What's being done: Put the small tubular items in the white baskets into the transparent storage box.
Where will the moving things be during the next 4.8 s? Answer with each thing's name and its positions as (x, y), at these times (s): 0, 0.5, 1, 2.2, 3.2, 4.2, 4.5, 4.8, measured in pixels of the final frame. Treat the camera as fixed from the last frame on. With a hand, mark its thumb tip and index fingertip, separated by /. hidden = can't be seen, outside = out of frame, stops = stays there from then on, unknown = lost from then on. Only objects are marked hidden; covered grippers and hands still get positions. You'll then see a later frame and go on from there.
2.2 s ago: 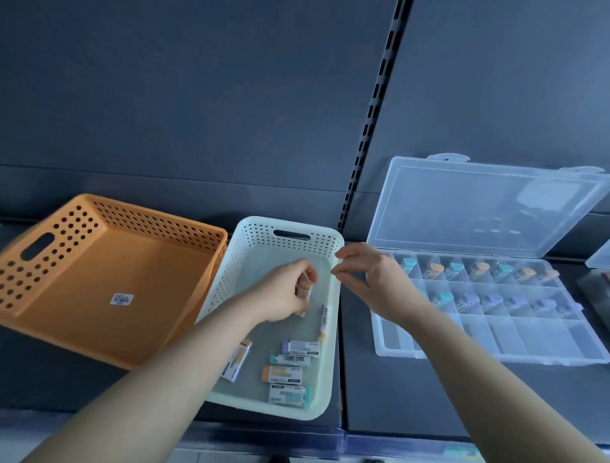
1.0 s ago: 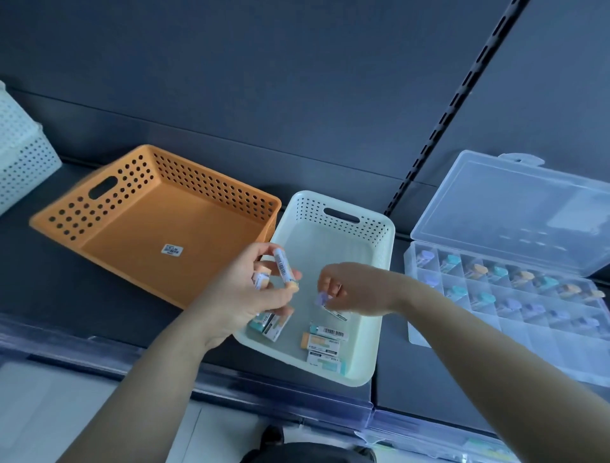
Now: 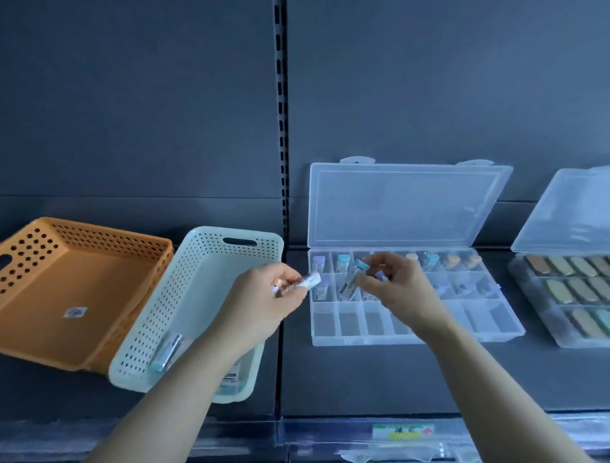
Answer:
small orange-capped tube: (278, 288) (297, 296) (313, 302) (385, 299) (379, 317) stops
small orange-capped tube: (305, 284) (328, 318) (329, 321) hidden hidden hidden (329, 320) (329, 320)
small purple-capped tube: (380, 276) (389, 298) (367, 313) (422, 302) (403, 318) stops
small teal-capped tube: (354, 279) (365, 302) (351, 321) hidden (350, 321) stops
small orange-capped tube: (232, 372) (232, 372) (232, 372) (232, 372) (232, 372) (195, 332) (158, 334) (137, 315)
small teal-capped tube: (229, 387) (229, 387) (229, 387) (229, 387) (229, 387) (229, 387) (221, 391) (216, 363)
left hand: (303, 285)/(304, 283) (320, 306)/(322, 305) (327, 320)/(327, 299) (394, 300)/(395, 299) (371, 301)/(362, 290) (199, 337)/(198, 329) (161, 342)/(168, 326) (141, 325)/(146, 309)
right hand: (357, 277)/(360, 272) (367, 301)/(372, 299) (354, 313)/(350, 307) (422, 295)/(422, 287) (398, 303)/(389, 286) (223, 335)/(220, 326) (211, 385)/(215, 382) (203, 358)/(209, 353)

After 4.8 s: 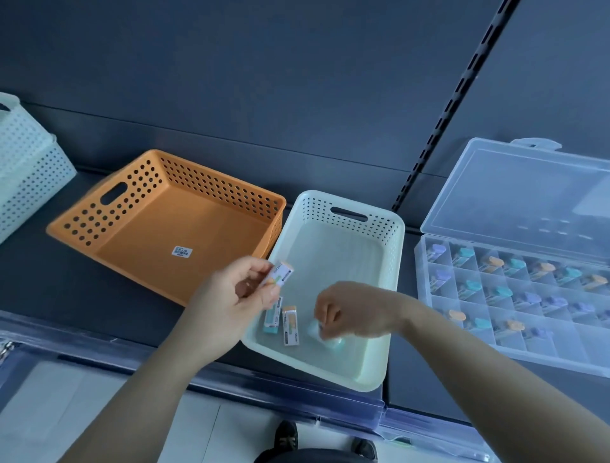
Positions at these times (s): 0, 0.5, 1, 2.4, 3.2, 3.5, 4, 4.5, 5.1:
small orange-capped tube: (276, 277) (255, 262) (249, 257) (566, 311) (564, 308) (572, 307) outside (592, 343) (595, 345)
small teal-capped tube: (329, 336) (308, 295) (288, 290) outside outside outside outside outside outside
small orange-capped tube: (291, 326) (300, 335) (285, 318) outside outside outside outside hidden hidden
small teal-capped tube: (273, 316) (273, 316) (273, 316) (581, 330) (587, 348) (587, 348) hidden hidden hidden
left hand: (278, 288)/(282, 272) (281, 286)/(255, 274) (267, 284)/(256, 270) (608, 330)/(600, 322) outside/(598, 315) (597, 308)/(605, 312) outside outside outside
right hand: (321, 330)/(324, 326) (296, 336)/(307, 311) (266, 326)/(275, 307) outside outside outside/(604, 343) outside outside outside

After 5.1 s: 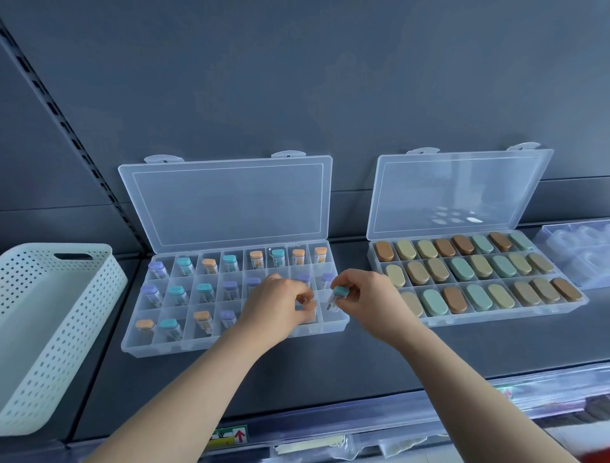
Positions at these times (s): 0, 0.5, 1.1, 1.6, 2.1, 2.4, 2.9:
shallow white perforated basket: (33, 332) (33, 332) (33, 332) (39, 332) outside outside outside
small teal-capped tube: (337, 297) (330, 308) (330, 308) hidden hidden hidden hidden
left hand: (315, 307)/(315, 297) (304, 297)/(298, 279) outside outside outside unknown
right hand: (339, 296)/(331, 287) (331, 298)/(322, 279) (76, 307)/(91, 311) (56, 342)/(61, 337) outside outside outside

